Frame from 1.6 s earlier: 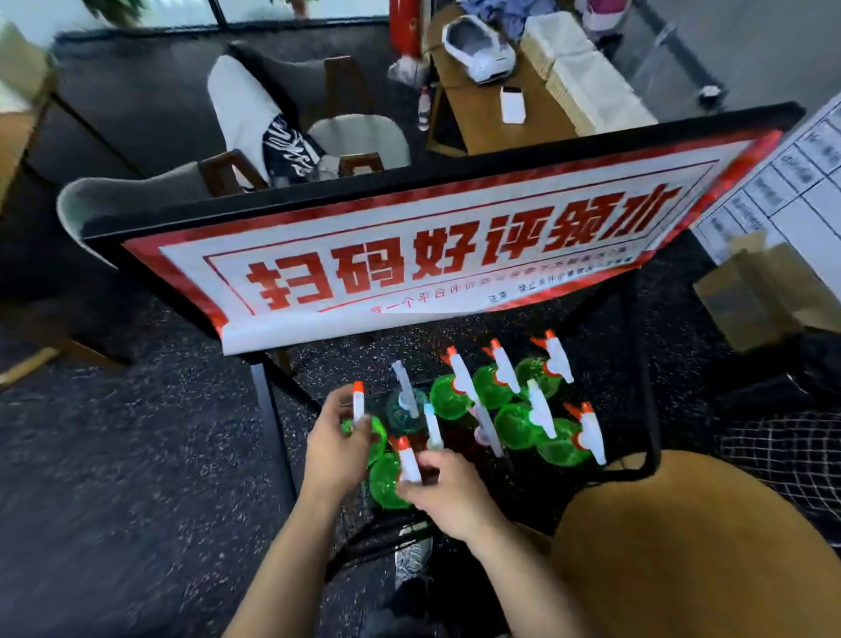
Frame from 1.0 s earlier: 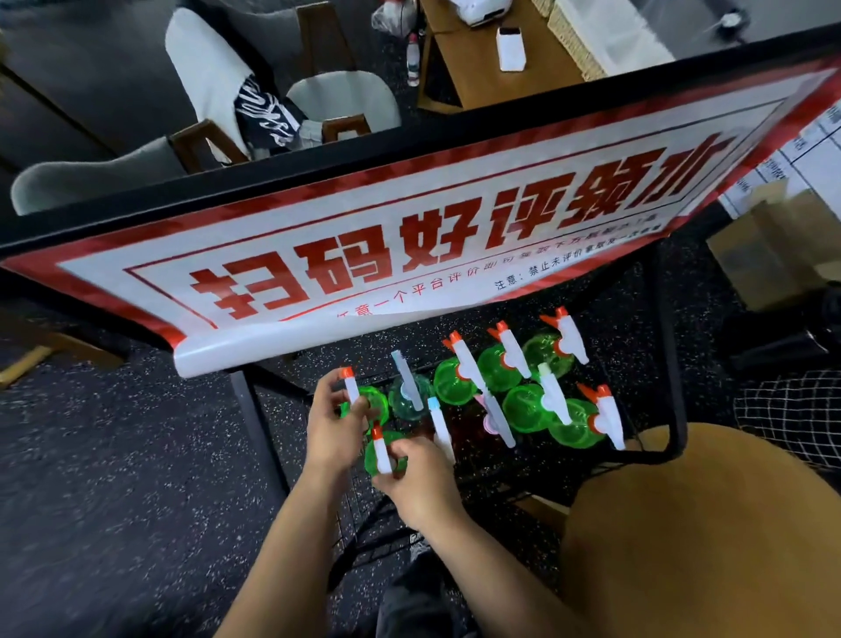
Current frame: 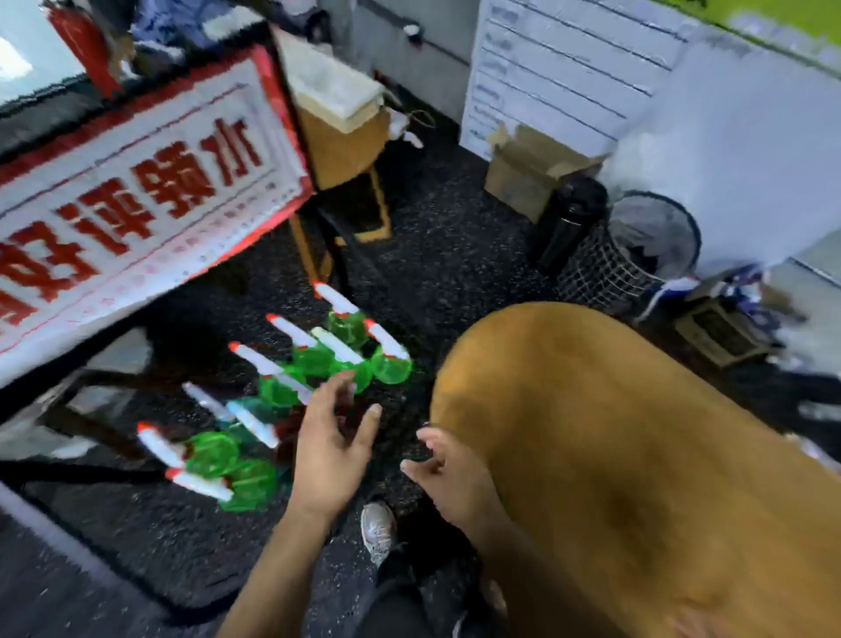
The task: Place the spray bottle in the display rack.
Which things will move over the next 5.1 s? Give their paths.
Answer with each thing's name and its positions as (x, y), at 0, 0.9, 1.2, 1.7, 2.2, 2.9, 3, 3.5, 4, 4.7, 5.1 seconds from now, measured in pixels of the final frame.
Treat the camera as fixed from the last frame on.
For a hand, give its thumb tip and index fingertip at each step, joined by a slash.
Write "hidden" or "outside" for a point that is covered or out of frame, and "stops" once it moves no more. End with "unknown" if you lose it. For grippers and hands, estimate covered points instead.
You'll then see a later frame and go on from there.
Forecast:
clear pink spray bottle: hidden outside (716, 631) (510, 483) (320, 443) (298, 448) (298, 445) (295, 432) stops
left hand: (377, 409)/(354, 380) (747, 613)/(744, 577) (702, 561)/(694, 526) (453, 473)/(447, 448) (282, 464)/(269, 444) (242, 466)/(227, 452) (244, 463)/(228, 447) (281, 396)/(264, 379) (297, 387)/(284, 373) (300, 386)/(289, 372) (307, 376)/(295, 362)
right hand: (402, 461)/(414, 436) outside outside/(782, 607) (529, 461)/(534, 428) (341, 422)/(347, 389) (295, 433)/(297, 401) (291, 432)/(298, 397) (303, 380)/(314, 361) (340, 357)/(348, 340) (345, 368)/(345, 355) (339, 363)/(354, 341)

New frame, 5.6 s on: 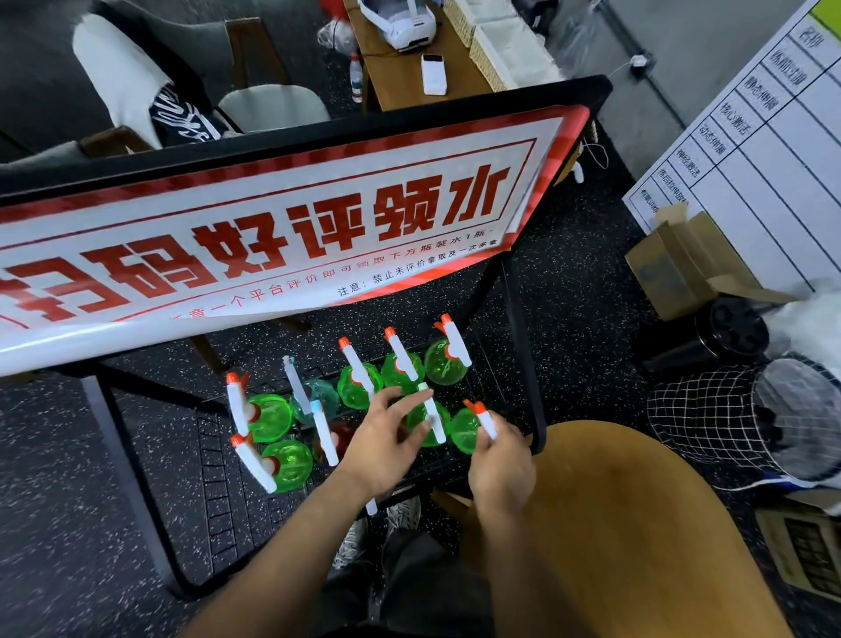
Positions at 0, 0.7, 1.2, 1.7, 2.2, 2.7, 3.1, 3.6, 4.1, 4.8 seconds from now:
clear pink spray bottle: (374, 502) (374, 502) (374, 502) (374, 502) (374, 502) (374, 502) (374, 502) (374, 502) (374, 502) (359, 475)
green spray bottle with pale nozzle: (428, 421) (431, 414) (429, 412) (402, 414) stops
green spray bottle with orange nozzle: (472, 428) (464, 407) (466, 403) (471, 406) stops
left hand: (427, 421)/(430, 390) (440, 428)/(434, 393) (441, 427)/(434, 391) (368, 401)/(365, 376) (248, 408)/(240, 391) (276, 460)/(243, 471) (276, 463)/(250, 472) (309, 397)/(308, 368) (319, 395)/(302, 371) (339, 459)/(330, 433)
right hand: (489, 429)/(492, 412) (471, 401)/(472, 387) (473, 394)/(476, 385) (426, 353)/(432, 336) (402, 350)/(413, 372) (373, 400)/(377, 393) (364, 430)/(372, 415) (372, 381)/(377, 364) (383, 374)/(393, 363) (349, 485)/(365, 468)

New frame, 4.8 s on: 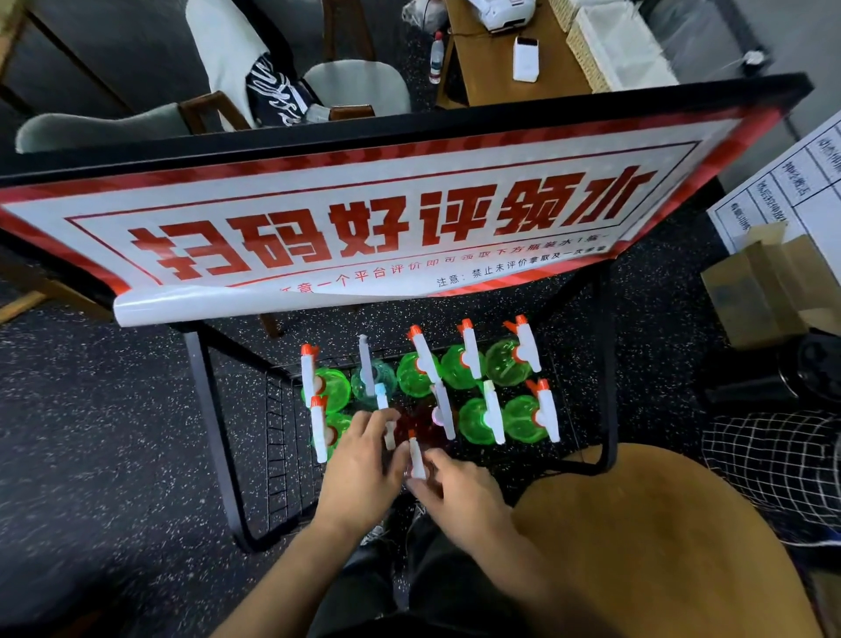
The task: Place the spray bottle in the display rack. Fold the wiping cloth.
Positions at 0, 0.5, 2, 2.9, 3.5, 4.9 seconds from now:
left hand: (403, 446)/(396, 418) (446, 401)/(443, 363) (406, 474)/(405, 430) outside outside unknown
right hand: (408, 472)/(423, 458) (486, 415)/(504, 393) (428, 455)/(433, 411) outside outside unknown

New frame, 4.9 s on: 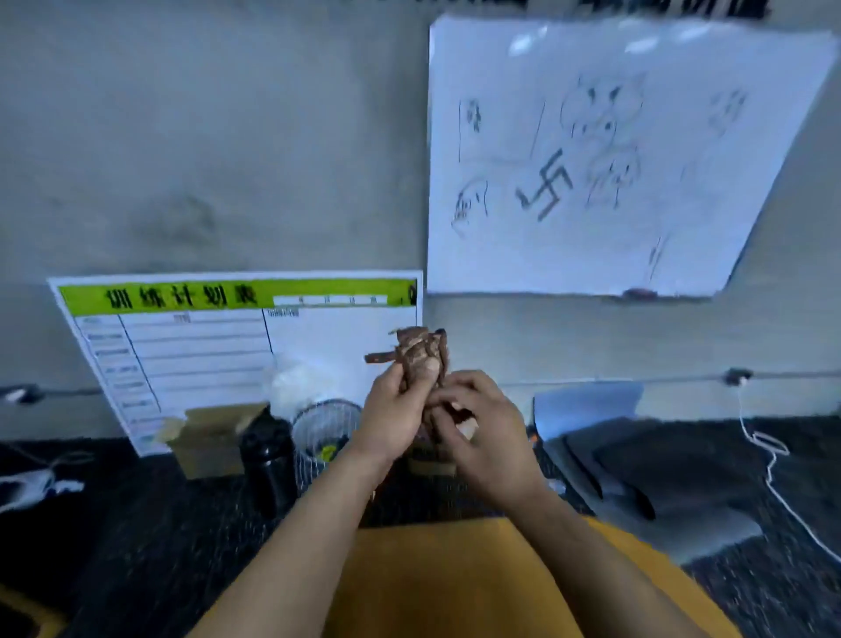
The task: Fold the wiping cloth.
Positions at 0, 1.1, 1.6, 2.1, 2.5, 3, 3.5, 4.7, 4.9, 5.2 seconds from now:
brown striped wiping cloth: (422, 366) (427, 239) (428, 226) (410, 260) (402, 234) (413, 224) (392, 225) (394, 234) (413, 234) (432, 248)
left hand: (438, 360)/(439, 382) (429, 199)/(410, 175) (336, 191)/(336, 190) (330, 192)/(341, 219) (349, 126)/(395, 176) (364, 186)/(397, 220) (349, 190)/(367, 190) (354, 206)/(361, 203) (375, 217)/(408, 156) (402, 189)/(408, 183)
right hand: (439, 407)/(429, 400) (451, 158)/(442, 184) (516, 123)/(503, 137) (474, 176)/(481, 207) (386, 159)/(386, 169) (432, 174)/(413, 168) (404, 206)/(400, 220) (443, 211)/(421, 213) (409, 211)/(394, 195) (433, 234)/(423, 216)

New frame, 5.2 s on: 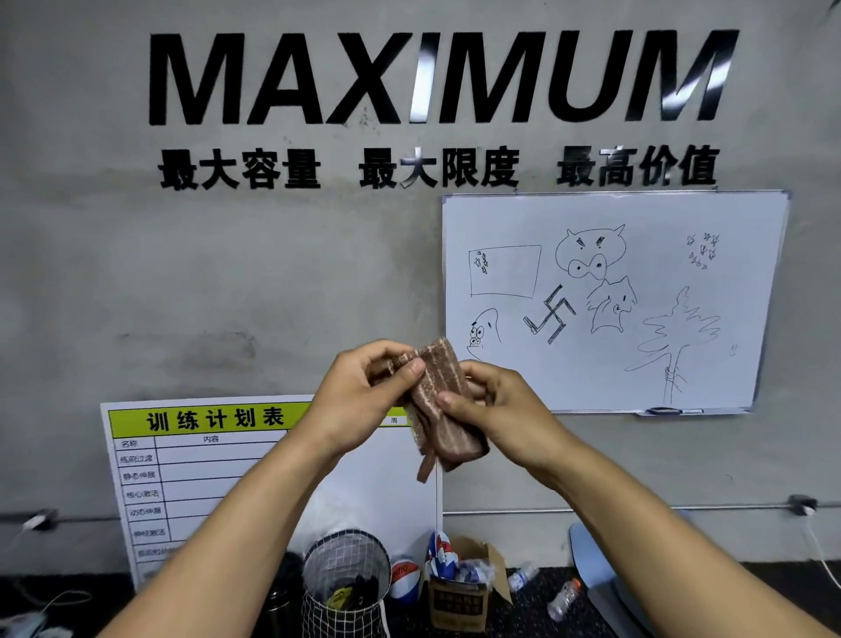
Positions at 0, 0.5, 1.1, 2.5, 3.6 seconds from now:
brown striped wiping cloth: (442, 405) (480, 421) (465, 501) outside outside
left hand: (418, 366)/(422, 362) (457, 376)/(465, 385) (443, 462)/(449, 460) outside outside
right hand: (441, 399)/(433, 385) (485, 374)/(478, 367) (480, 487)/(471, 477) outside outside

